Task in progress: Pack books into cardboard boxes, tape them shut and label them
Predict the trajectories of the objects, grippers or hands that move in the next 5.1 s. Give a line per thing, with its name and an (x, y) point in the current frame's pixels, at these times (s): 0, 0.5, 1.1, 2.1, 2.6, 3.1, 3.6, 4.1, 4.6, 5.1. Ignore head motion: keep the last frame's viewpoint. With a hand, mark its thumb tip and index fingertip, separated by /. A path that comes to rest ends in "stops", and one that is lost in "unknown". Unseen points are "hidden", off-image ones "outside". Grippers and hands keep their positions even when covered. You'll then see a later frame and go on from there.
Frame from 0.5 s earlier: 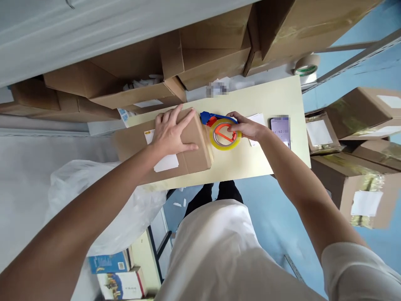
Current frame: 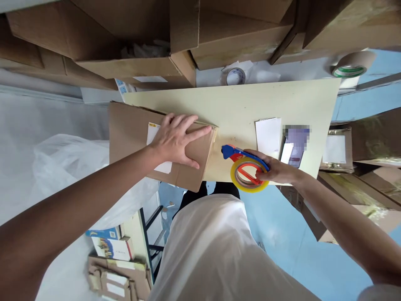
taped cardboard box: (162, 146) (159, 142) (160, 148) (162, 157) (173, 149) (158, 172) (173, 162) (167, 174) (165, 168) (161, 180)
blue and orange tape dispenser with yellow tape: (240, 142) (246, 150) (290, 184) hidden hidden hidden hidden hidden hidden hidden
left hand: (200, 160)/(205, 129) (200, 162)/(207, 129) (160, 146)/(126, 105) (131, 168)/(105, 140) (122, 157)/(145, 149) (93, 182)/(104, 157) (132, 156)/(138, 158) (139, 177)/(135, 155) (172, 185)/(164, 160) (210, 193)/(209, 163)

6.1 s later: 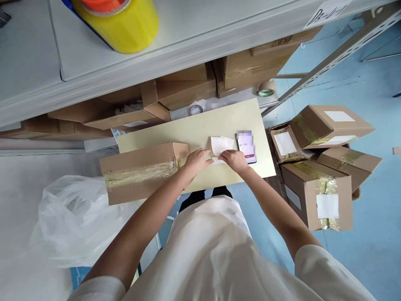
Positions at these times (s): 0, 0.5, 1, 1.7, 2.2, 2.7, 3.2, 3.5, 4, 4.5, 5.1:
white adhesive label: (222, 145) (222, 149) (220, 150) (219, 150) (209, 139) (201, 153) (198, 152) (202, 150) (198, 137) (176, 168) (102, 218)
left hand: (212, 161)/(212, 154) (216, 154)/(214, 147) (212, 160)/(211, 156) (216, 152)/(221, 144) (216, 151)/(223, 152) (214, 150)/(212, 156) (209, 145)/(209, 149) (212, 145)/(212, 147) (203, 124)/(202, 125) (143, 206)/(150, 195) outside/(74, 269)
right hand: (220, 156)/(221, 158) (222, 156)/(221, 156) (222, 153)/(232, 138) (224, 148)/(224, 148) (215, 153)/(214, 155) (217, 155)/(215, 158) (216, 160)/(217, 152) (217, 157)/(216, 148) (213, 168)/(214, 150) (175, 180)/(188, 155) (54, 300)/outside

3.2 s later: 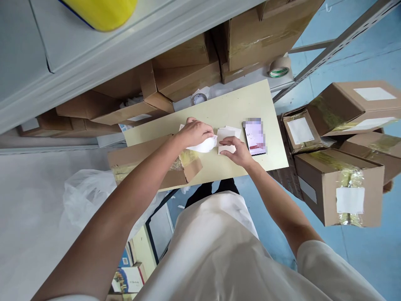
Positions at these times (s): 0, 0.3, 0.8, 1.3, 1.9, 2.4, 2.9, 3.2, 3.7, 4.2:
white adhesive label: (202, 144) (205, 142) (200, 127) (177, 160) (108, 209) (92, 220) (91, 230) (91, 232) (91, 232) (101, 226)
left hand: (213, 135)/(212, 140) (216, 135)/(216, 138) (203, 112)/(202, 113) (140, 202)/(149, 190) (49, 291)/(82, 259) outside/(75, 280) outside/(74, 296) outside outside/(71, 299) outside/(76, 294)
right hand: (220, 151)/(221, 143) (222, 148)/(220, 139) (217, 160)/(218, 141) (171, 175)/(182, 147) (63, 288)/(48, 291) (58, 299)/(50, 296) outside outside outside (76, 299)/outside

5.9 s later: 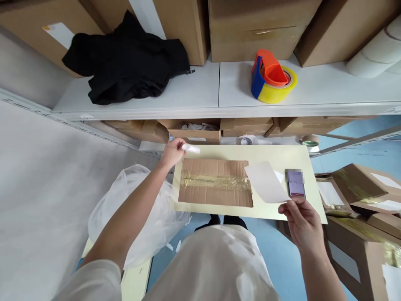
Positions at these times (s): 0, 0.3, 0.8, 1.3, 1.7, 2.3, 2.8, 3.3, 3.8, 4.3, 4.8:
taped cardboard box: (216, 182) (216, 182) (216, 182) (216, 182) (216, 182) (216, 182) (216, 182) (216, 182) (216, 182) (214, 185) (216, 191)
white adhesive label: (266, 182) (280, 184) (240, 191) (214, 213) (208, 227) (215, 181) (214, 180) (224, 177) (214, 178) (216, 178) (218, 186)
label backing paper: (190, 149) (191, 123) hidden hidden hidden hidden hidden hidden hidden hidden hidden
left hand: (185, 145)/(185, 147) (190, 121)/(193, 123) (247, 213)/(239, 199) (190, 219)/(192, 214) (188, 220)/(188, 220) (199, 179)/(191, 167) (200, 178)/(190, 166) (215, 191)/(217, 172) (208, 179)/(202, 162) (182, 180)/(176, 171) (185, 183)/(187, 174)
right hand: (288, 200)/(287, 200) (291, 194)/(290, 193) (250, 195)/(249, 193) (242, 225)/(254, 202) (231, 230)/(234, 230) (231, 181)/(231, 184) (230, 180)/(230, 180) (205, 190)/(212, 169) (222, 186)/(232, 170) (258, 194)/(269, 184) (249, 204)/(256, 192)

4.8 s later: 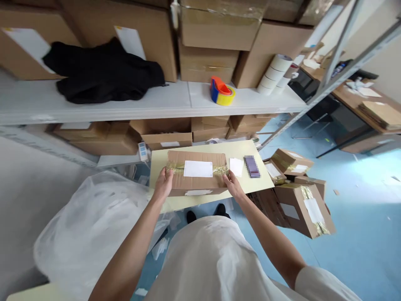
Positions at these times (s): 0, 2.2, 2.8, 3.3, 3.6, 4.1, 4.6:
left hand: (170, 170)/(170, 166) (160, 234)/(154, 226) outside outside outside outside outside
right hand: (223, 175)/(227, 170) (150, 241)/(133, 252) (152, 287)/(144, 297) outside outside outside outside

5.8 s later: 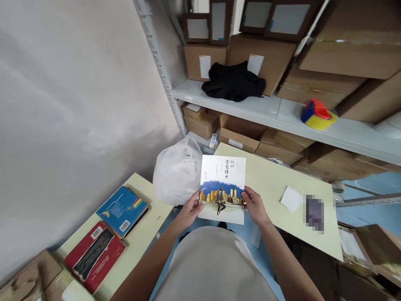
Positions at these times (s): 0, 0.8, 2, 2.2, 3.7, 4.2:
white book with city skyline cover: (222, 189) (252, 178) (259, 178) (261, 171) (265, 172) (262, 168)
right hand: (241, 192)/(236, 188) (280, 167)/(276, 168) (287, 159)/(286, 158) (282, 155)/(280, 156) (295, 164)/(296, 152) (285, 148)/(282, 148)

